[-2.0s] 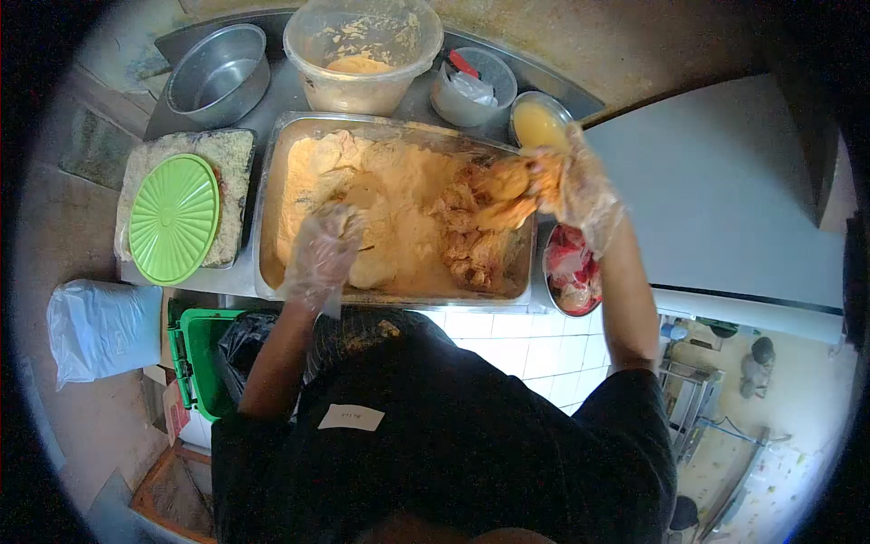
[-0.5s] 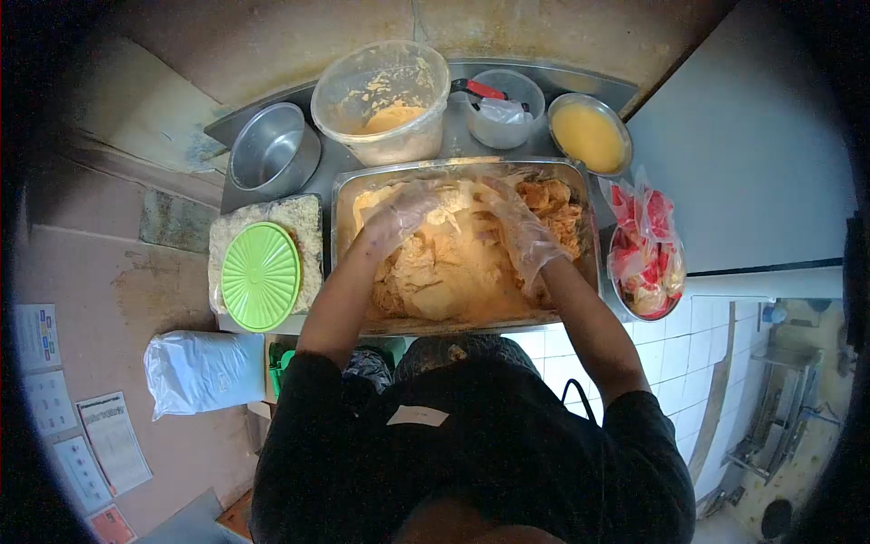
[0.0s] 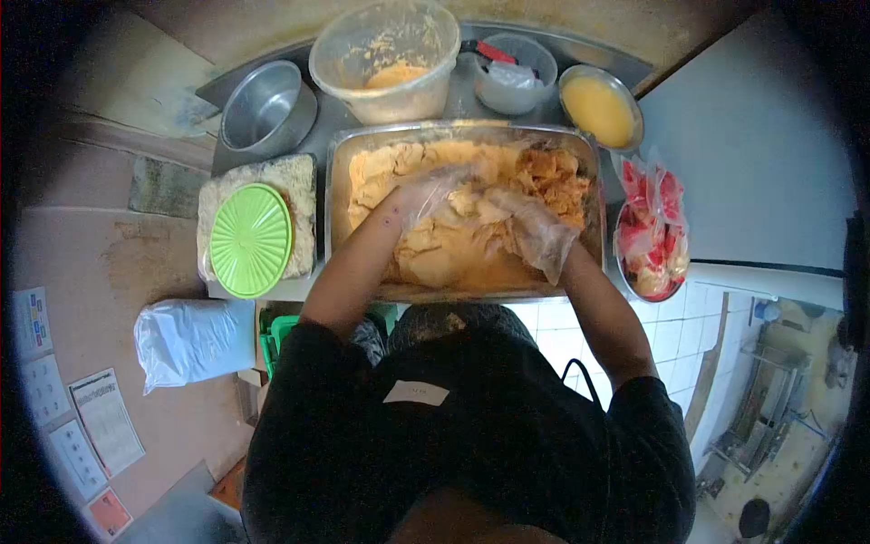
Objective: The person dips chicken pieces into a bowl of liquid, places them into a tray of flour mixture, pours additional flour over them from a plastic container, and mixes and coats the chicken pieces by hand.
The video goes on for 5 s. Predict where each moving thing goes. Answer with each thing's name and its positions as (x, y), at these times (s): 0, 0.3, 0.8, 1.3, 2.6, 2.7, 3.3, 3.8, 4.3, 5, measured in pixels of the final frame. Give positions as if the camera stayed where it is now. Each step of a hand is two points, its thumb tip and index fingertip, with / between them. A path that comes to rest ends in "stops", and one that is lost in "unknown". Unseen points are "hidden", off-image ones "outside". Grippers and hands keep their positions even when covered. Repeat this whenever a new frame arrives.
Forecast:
handful of chicken pieces: (469, 204) (539, 208) (532, 210) (509, 198) (479, 172) (476, 185) (507, 191) (609, 91) (604, 114) (596, 117)
left hand: (470, 170)/(479, 169) (442, 255)/(447, 242) (439, 250)/(438, 228) (472, 221)/(460, 205) (470, 185)/(472, 153) (476, 190)/(482, 157) (359, 193)/(361, 183) (335, 228)/(337, 219) (348, 235)/(349, 230) (362, 235)/(361, 231)
right hand: (495, 191)/(476, 195) (573, 177)/(529, 181) (562, 192)/(529, 186) (532, 181)/(506, 172) (512, 157)/(482, 158) (505, 157)/(472, 164) (512, 140)/(489, 157) (598, 48)/(586, 70) (592, 95)/(600, 109) (567, 94)/(584, 104)

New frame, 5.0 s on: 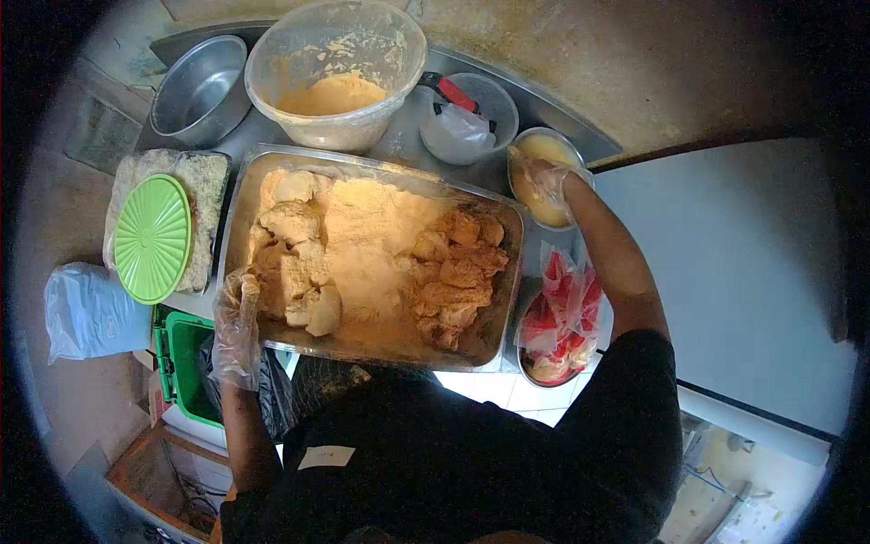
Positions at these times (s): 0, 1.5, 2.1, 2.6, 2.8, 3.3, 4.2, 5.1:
handful of chicken pieces: (541, 185) (581, 167) (493, 197) (451, 225) stops
handful of chicken pieces: (294, 207) (294, 207) (294, 207) (294, 207) (292, 198) (299, 220) (341, 268) (380, 270)
left hand: (253, 283)/(255, 272) (235, 289)/(240, 277) (233, 277)/(242, 264) (318, 267)/(322, 237) (308, 239)/(309, 215) (294, 247)/(297, 211) (323, 218)/(323, 207) (371, 282)/(384, 261)
right hand: (520, 156)/(533, 168) (599, 120)/(566, 151) (540, 131)/(474, 172) (514, 190)/(469, 201) (539, 225)/(482, 225) (408, 259)/(386, 258) (364, 260)/(338, 260) (412, 247)/(387, 232)

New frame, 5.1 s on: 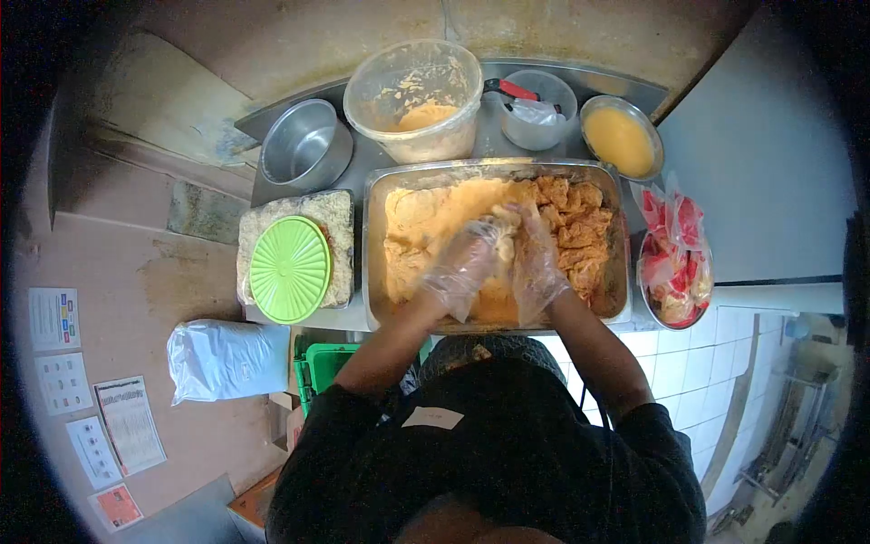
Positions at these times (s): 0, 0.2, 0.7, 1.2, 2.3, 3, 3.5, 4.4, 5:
handful of chicken pieces: (504, 238) (514, 249) (508, 255) (501, 241) (627, 132) (615, 138) (613, 144) (625, 124) (641, 106)
left hand: (500, 250)/(506, 230) (501, 242)/(499, 226) (448, 213)/(434, 206) (474, 217)/(467, 207) (386, 290)/(386, 289) (386, 287)/(385, 286) (386, 287)/(384, 287) (387, 287)/(385, 286) (393, 282)/(390, 280)
right hand: (524, 209)/(502, 206) (539, 219)/(518, 225) (535, 219)/(513, 224) (525, 202)/(499, 211) (614, 92)/(618, 121) (588, 108)/(589, 129) (579, 117)/(593, 129) (622, 78)/(614, 110) (641, 52)/(630, 87)

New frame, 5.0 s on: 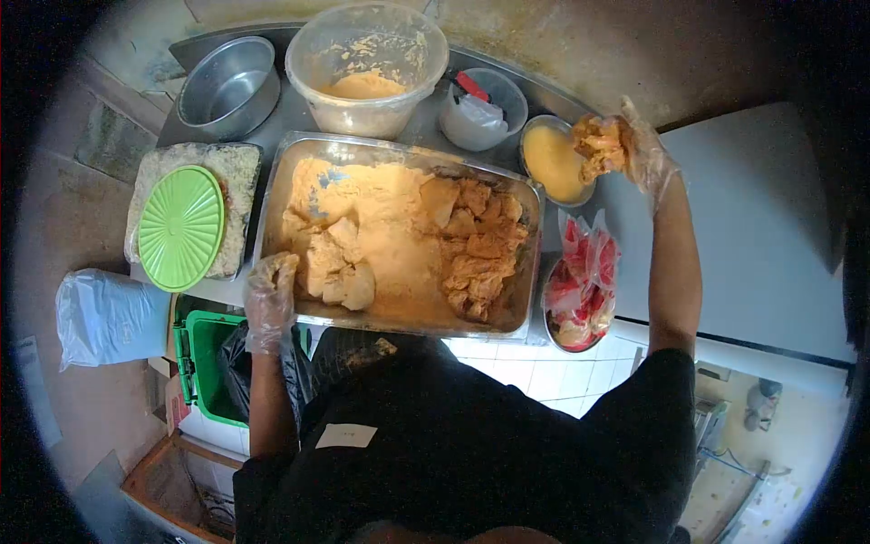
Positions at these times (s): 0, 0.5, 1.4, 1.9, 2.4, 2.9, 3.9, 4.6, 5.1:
handful of chicken pieces: (601, 146) (445, 269) hidden hidden hidden hidden hidden hidden hidden
handful of chicken pieces: (328, 246) (328, 247) (410, 197) (441, 224) (420, 211) (402, 197) (404, 252) (388, 228) (473, 208)
left hand: (290, 265)/(286, 261) (348, 247)/(335, 219) (394, 156)/(401, 163) (318, 253)/(314, 230) (349, 198)/(353, 174) (364, 223)/(369, 197) (325, 201)/(328, 194) (363, 229)/(365, 209) (278, 242)/(280, 228)
right hand: (625, 99)/(597, 125) (488, 202)/(448, 221) (445, 189)/(423, 168) (475, 196)/(445, 195) (461, 194)/(425, 186) (452, 171)/(415, 162) (457, 215)/(420, 213) (427, 193)/(402, 192) (512, 136)/(475, 161)

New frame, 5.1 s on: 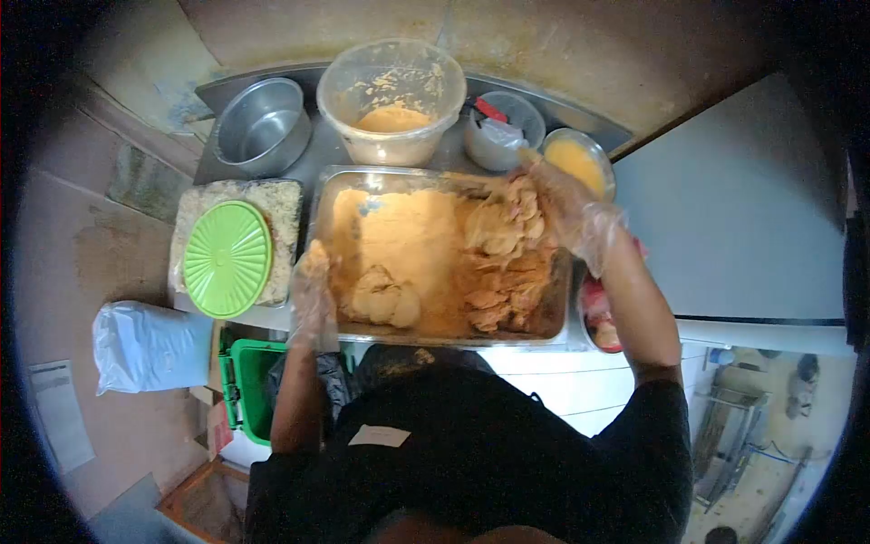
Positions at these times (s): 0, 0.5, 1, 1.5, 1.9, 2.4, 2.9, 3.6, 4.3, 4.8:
handful of chicken pieces: (506, 220) (593, 166) (582, 174) (574, 175) (566, 166) (591, 154) (600, 156) (491, 254) hidden hidden
handful of chicken pieces: (385, 298) (385, 298) (385, 298) (385, 298) (385, 298) (385, 298) (385, 298) (386, 297) (427, 243) (458, 249)
left hand: (326, 267)/(327, 255) (349, 289)/(347, 286) (351, 287)/(347, 282) (349, 285)/(346, 282) (349, 287)/(342, 282) (347, 289)/(344, 282) (347, 287)/(344, 281) (381, 291)/(369, 282) (421, 251)/(424, 219) (392, 307)/(381, 293)
right hand: (532, 153)/(503, 179) (593, 124)/(587, 147) (570, 148)/(569, 166) (554, 143)/(554, 159) (564, 132)/(549, 154) (602, 108)/(589, 135) (616, 100)/(596, 129) (525, 213)/(535, 203) (456, 215)/(415, 220) (500, 224)/(454, 227)

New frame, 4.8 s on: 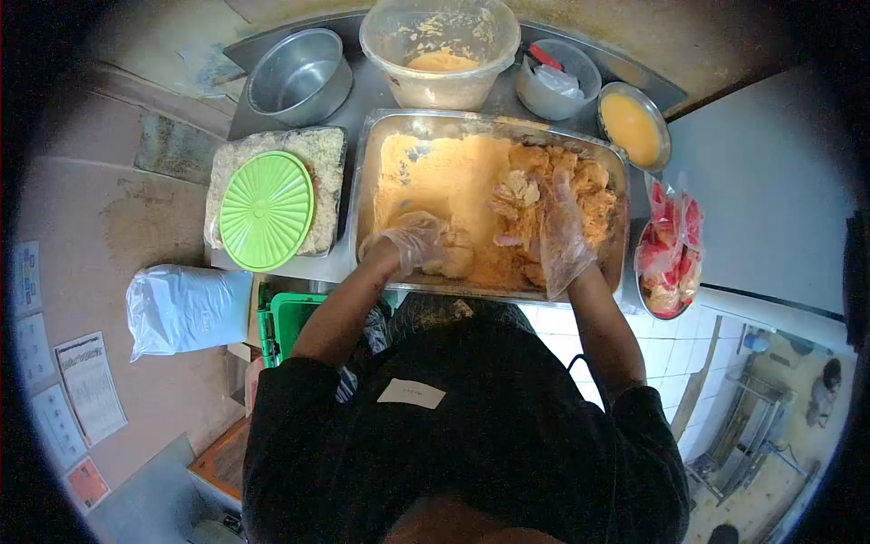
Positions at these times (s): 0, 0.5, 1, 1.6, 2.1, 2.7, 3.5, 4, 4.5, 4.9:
handful of chicken pieces: (518, 194) (492, 181) (505, 200) (492, 221) (510, 204) (643, 114) (631, 123) (623, 120) (634, 128) (651, 112)
left hand: (444, 255)/(432, 241) (453, 221)/(454, 203) (449, 209)/(444, 203) (482, 223)/(478, 212) (389, 200)/(387, 195) (384, 245)/(385, 227) (381, 242)/(382, 229) (375, 258)/(378, 231) (372, 251)/(380, 229) (373, 250)/(378, 229)
right hand: (564, 170)/(513, 172) (530, 161)/(481, 161) (532, 174)/(501, 175) (526, 173)/(493, 181) (512, 171)/(502, 176) (637, 76)/(623, 98) (615, 97)/(612, 117) (614, 86)/(605, 109) (636, 92)/(619, 114) (655, 77)/(643, 97)

